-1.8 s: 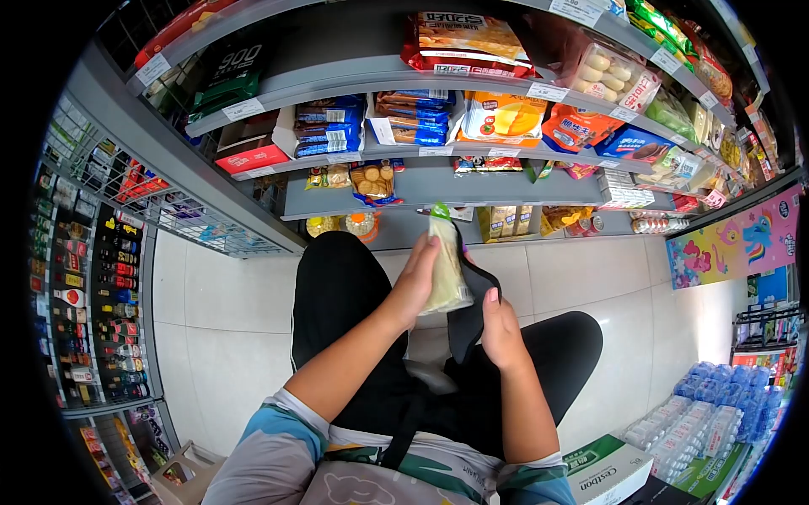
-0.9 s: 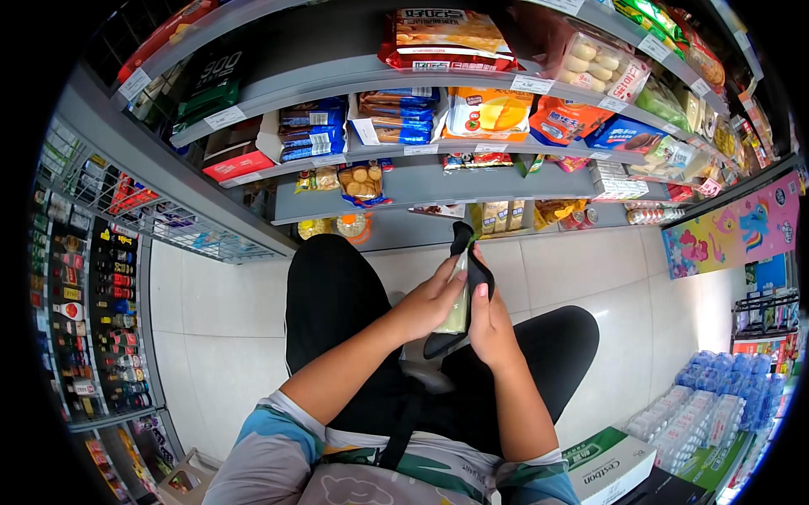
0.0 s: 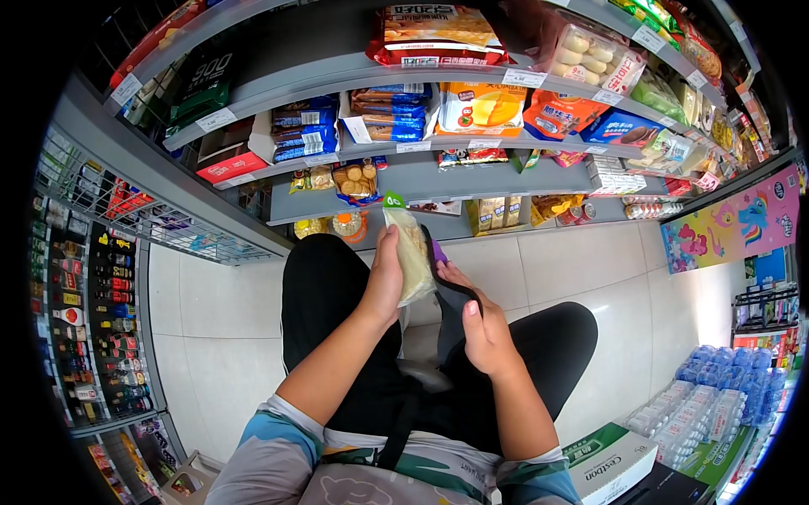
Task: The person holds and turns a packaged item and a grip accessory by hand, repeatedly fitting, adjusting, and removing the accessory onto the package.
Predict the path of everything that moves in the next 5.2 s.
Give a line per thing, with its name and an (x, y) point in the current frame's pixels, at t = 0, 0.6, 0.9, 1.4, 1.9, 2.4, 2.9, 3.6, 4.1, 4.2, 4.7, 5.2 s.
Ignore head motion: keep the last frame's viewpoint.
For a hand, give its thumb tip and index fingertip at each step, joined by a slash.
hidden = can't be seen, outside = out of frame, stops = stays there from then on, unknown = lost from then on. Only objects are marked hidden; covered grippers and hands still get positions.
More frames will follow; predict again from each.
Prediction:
green avocado sandwich package: (410, 252) (452, 304) (459, 323) (452, 316) (441, 295) (417, 257) (445, 286) (450, 331) (451, 329) (450, 327) (451, 319) (441, 288)
purple and dark gray cloth: (451, 297) (476, 272) (481, 272) (477, 272) (458, 270) (445, 295) (472, 275) (477, 281) (471, 278) (468, 276) (465, 268) (459, 272)
left hand: (390, 228)/(414, 227) (458, 271)/(463, 259) (475, 294)/(478, 287) (463, 276)/(463, 270) (445, 256)/(455, 249) (399, 232)/(421, 231) (445, 254)/(455, 245) (474, 304)/(474, 300) (472, 302)/(472, 292) (472, 299)/(471, 286) (467, 288)/(466, 277) (445, 255)/(450, 247)
right hand: (467, 300)/(446, 277) (481, 282)/(475, 252) (499, 273)/(474, 268) (490, 279)/(477, 254) (467, 289)/(461, 257) (456, 296)/(449, 265) (477, 282)/(469, 252) (493, 276)/(465, 281) (492, 276)/(464, 276) (491, 276)/(466, 272) (482, 278)/(469, 255) (466, 287)/(461, 258)

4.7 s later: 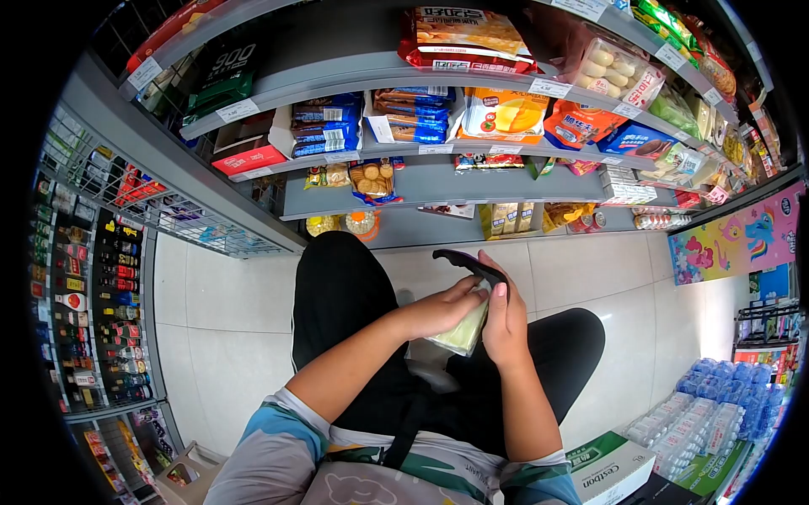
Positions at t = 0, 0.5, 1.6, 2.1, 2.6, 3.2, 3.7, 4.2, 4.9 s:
green avocado sandwich package: (465, 322) (457, 291) (443, 265) (453, 274) (462, 286) (467, 302) (467, 310) (466, 322) (461, 338)
purple and dark gray cloth: (484, 273) (478, 276) (469, 297) (475, 298) (485, 284) (494, 272) (494, 272) (493, 274) (485, 287)
left hand: (484, 292)/(481, 281) (464, 259)/(467, 251) (429, 237)/(445, 237) (446, 248)/(462, 244) (462, 257)/(472, 246) (475, 269)/(486, 260) (472, 277)/(478, 269) (486, 287)/(475, 279) (487, 306)/(494, 304)
right hand: (500, 283)/(487, 260) (485, 291)/(479, 262) (476, 294)/(470, 264) (486, 293)/(475, 261) (490, 291)/(483, 259) (506, 282)/(495, 254) (510, 281)/(493, 254) (508, 281)/(492, 259) (499, 283)/(477, 290)

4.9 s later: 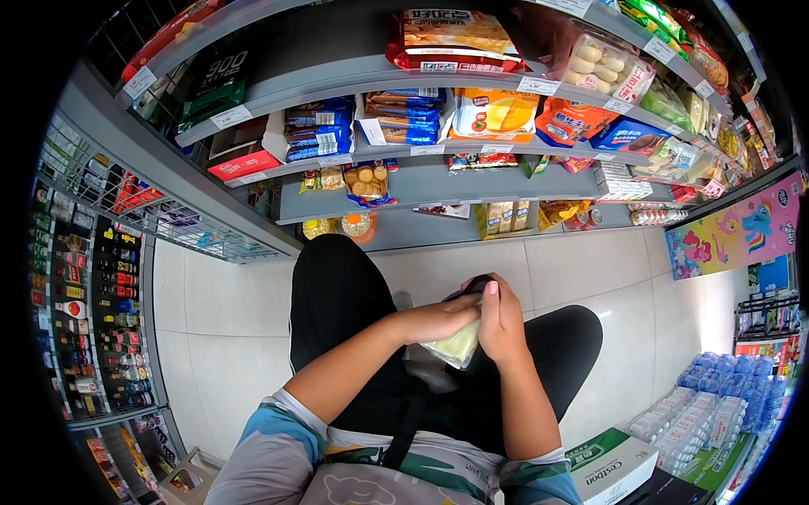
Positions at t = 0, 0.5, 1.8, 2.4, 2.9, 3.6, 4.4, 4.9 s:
green avocado sandwich package: (458, 337) (456, 340) (455, 341) (465, 329) (461, 277) (511, 311) (549, 246) (542, 232)
purple and dark gray cloth: (479, 285) (473, 288) (471, 289) (519, 280) (499, 303) (495, 353) (545, 351) (543, 340)
left hand: (482, 305)/(490, 302) (480, 311)/(493, 302) (482, 313)/(491, 304) (481, 293)/(494, 314) (433, 256)/(476, 248) (502, 281)/(536, 272) (551, 255)/(554, 217) (535, 249)/(537, 221)
right hand: (493, 281)/(472, 289) (491, 282)/(471, 290) (489, 282)/(471, 290) (533, 257)/(518, 288) (455, 379)/(468, 300) (486, 357)/(512, 297) (539, 300)/(584, 275) (538, 289)/(593, 261)

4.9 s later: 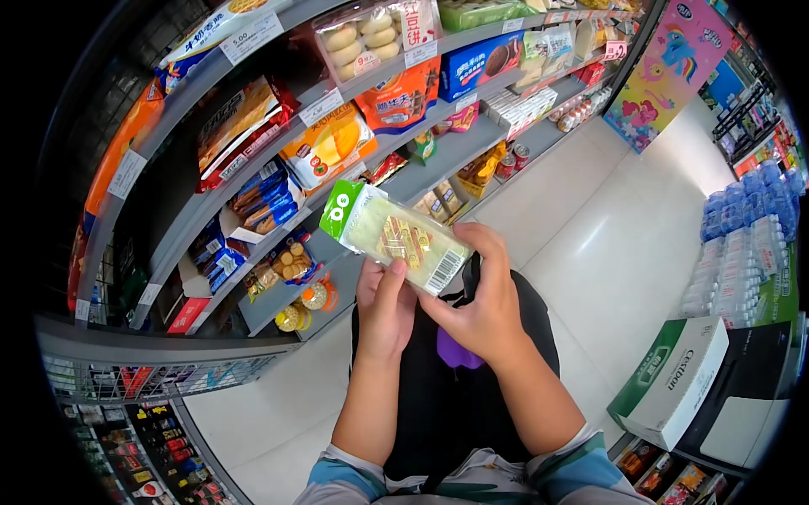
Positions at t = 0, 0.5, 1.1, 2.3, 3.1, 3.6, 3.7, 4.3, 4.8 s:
green avocado sandwich package: (397, 237) (387, 242) (402, 254) (376, 250) (377, 247) (362, 265) (360, 262) (380, 264) (380, 263)
left hand: (396, 260)/(397, 225) (368, 282)/(375, 236) (412, 283)/(399, 241) (367, 273)/(377, 248) (375, 277)/(369, 245) (318, 275)/(362, 245) (324, 272)/(358, 245) (353, 267)/(375, 247) (342, 265)/(374, 244)
right hand: (431, 289)/(463, 232) (411, 290)/(445, 239) (427, 263)/(442, 237) (429, 251)/(412, 270) (412, 273)/(413, 274) (410, 283)/(408, 277) (426, 265)/(422, 257) (405, 319)/(392, 279) (418, 314)/(401, 285)

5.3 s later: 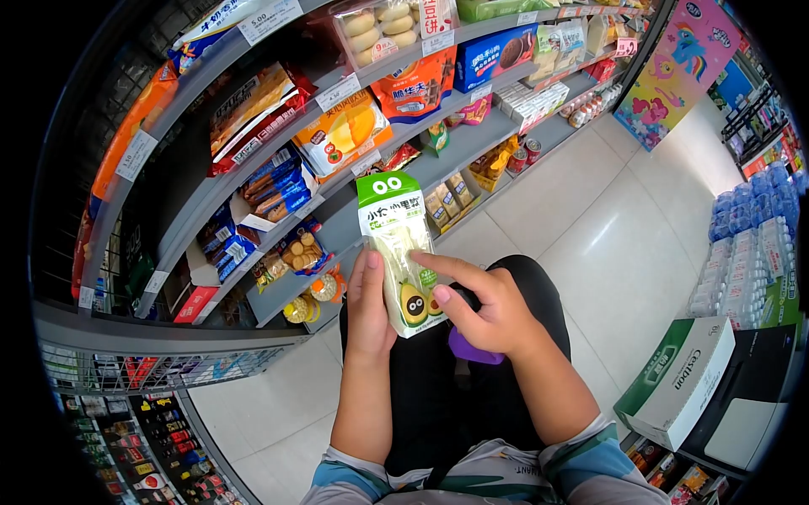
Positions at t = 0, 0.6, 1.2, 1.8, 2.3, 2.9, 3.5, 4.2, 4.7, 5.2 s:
green avocado sandwich package: (401, 252) (362, 239) (410, 253) (430, 275) (431, 274) (426, 273) (407, 259) (390, 260) (405, 307) (396, 335)
purple and dark gray cloth: (471, 338) (469, 325) (436, 300) (455, 299) (460, 302) (461, 308) (460, 315) (461, 321) (452, 301) (423, 309)
left hand: (368, 252)/(394, 235) (327, 247)/(358, 221) (374, 247)/(399, 231) (413, 259)/(433, 241) (413, 258)/(434, 245) (406, 255)/(429, 244) (384, 249)/(406, 232) (358, 251)/(381, 233) (385, 280)/(404, 264) (386, 297)/(404, 281)
right hand: (439, 290)/(422, 263) (452, 313)/(459, 284) (420, 301)/(426, 282) (440, 277)/(444, 258) (444, 288)/(445, 265) (440, 298)/(444, 277) (437, 304)/(434, 282) (436, 299)/(437, 282) (437, 271)/(438, 250) (408, 289)/(394, 270)

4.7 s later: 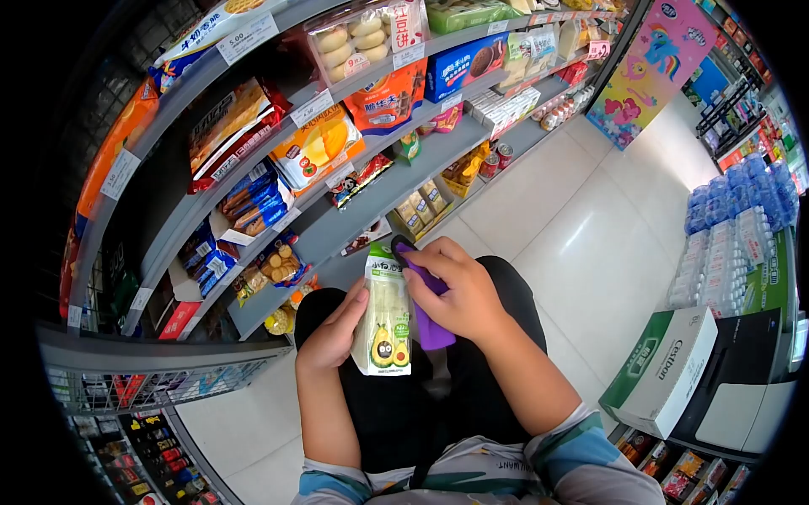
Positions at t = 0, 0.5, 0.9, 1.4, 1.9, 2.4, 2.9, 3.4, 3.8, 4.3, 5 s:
green avocado sandwich package: (383, 314) (376, 342) (357, 332) (279, 336) (266, 348) (274, 349) (280, 352) (289, 354) (310, 327) (327, 312) (314, 318)
purple and dark gray cloth: (427, 307) (400, 316) (369, 309) (367, 299) (371, 299) (381, 302) (395, 308) (361, 394) (403, 355) (409, 339) (410, 346)
left hand: (362, 290)/(380, 273) (364, 306)/(381, 290) (333, 311)/(345, 290) (246, 342)/(265, 311) (233, 356)/(249, 319) (242, 356)/(263, 321) (249, 357)/(264, 326) (257, 359)/(275, 324) (270, 330)/(305, 298) (287, 315)/(318, 286) (275, 321)/(308, 288)
right hand: (412, 279)/(412, 259) (385, 298)/(370, 280) (350, 280)/(342, 267) (341, 260)/(339, 263) (347, 239)/(344, 244) (350, 241)/(346, 246) (360, 243)/(357, 252) (310, 382)/(264, 353) (359, 360)/(311, 352) (365, 336)/(316, 312) (367, 351)/(314, 318)

